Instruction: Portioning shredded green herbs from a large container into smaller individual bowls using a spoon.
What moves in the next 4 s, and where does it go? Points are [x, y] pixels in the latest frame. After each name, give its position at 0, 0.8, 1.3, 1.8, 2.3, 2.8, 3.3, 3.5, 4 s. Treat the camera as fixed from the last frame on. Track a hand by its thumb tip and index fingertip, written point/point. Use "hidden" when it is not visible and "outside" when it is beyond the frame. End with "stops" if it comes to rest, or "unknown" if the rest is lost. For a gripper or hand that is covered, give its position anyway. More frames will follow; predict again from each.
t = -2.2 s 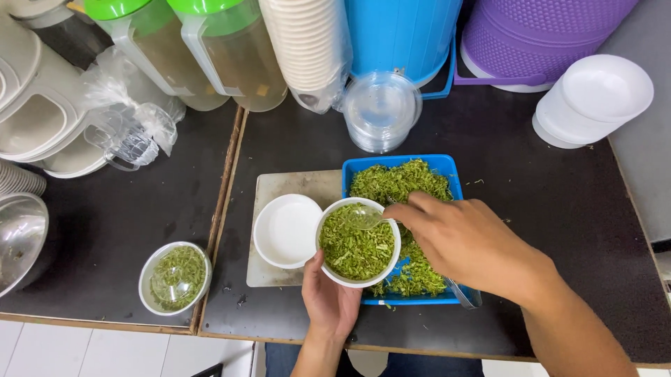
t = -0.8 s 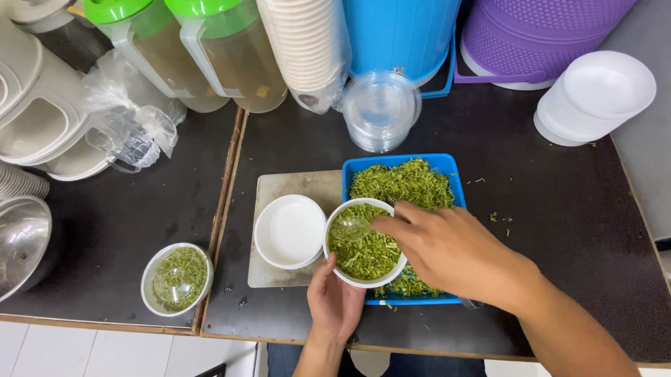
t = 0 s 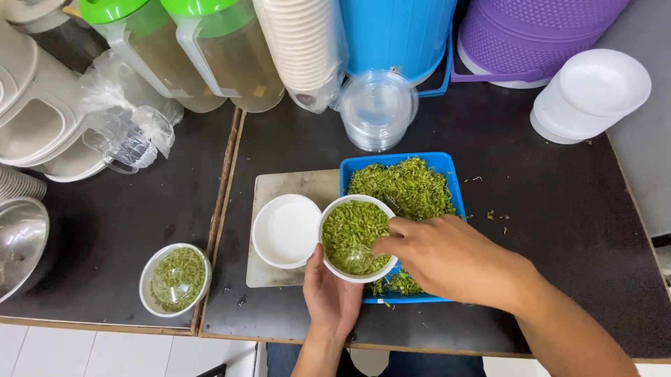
metal spoon: [362, 258] [355, 228] [358, 225] [360, 222] [369, 216] [362, 220] [349, 235] [349, 240] [358, 223]
right hand: [402, 255]/[378, 252] [399, 241]/[369, 227] [398, 241]/[368, 225] [403, 237]/[373, 218] [412, 233]/[385, 212] [407, 237]/[378, 215] [395, 249]/[367, 231] [397, 250]/[366, 236] [401, 236]/[372, 221]

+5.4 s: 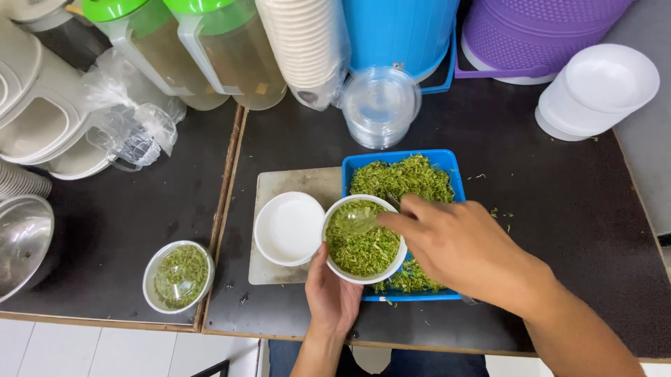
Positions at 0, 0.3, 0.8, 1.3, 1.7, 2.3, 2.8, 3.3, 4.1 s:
metal spoon: [363, 221] [370, 216] [374, 232] [375, 239] [370, 225] [366, 239] [373, 224] [372, 217] [359, 229]
right hand: [408, 235]/[377, 218] [417, 233]/[387, 213] [421, 244]/[386, 228] [420, 247]/[387, 235] [416, 237]/[388, 221] [413, 248]/[380, 236] [417, 237]/[382, 225] [421, 237]/[388, 217] [410, 246]/[372, 226]

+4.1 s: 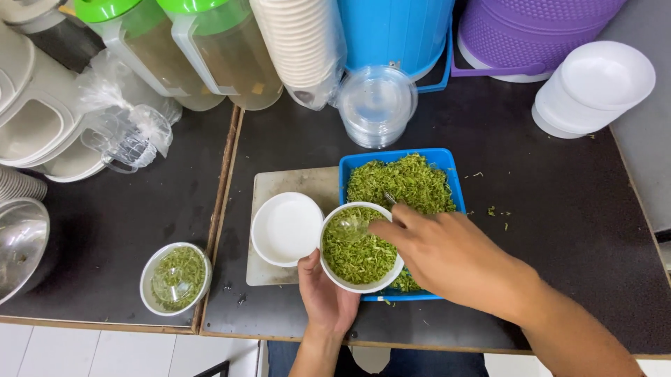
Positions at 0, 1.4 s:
left hand: [316, 250]/[334, 222] [327, 266]/[331, 224]

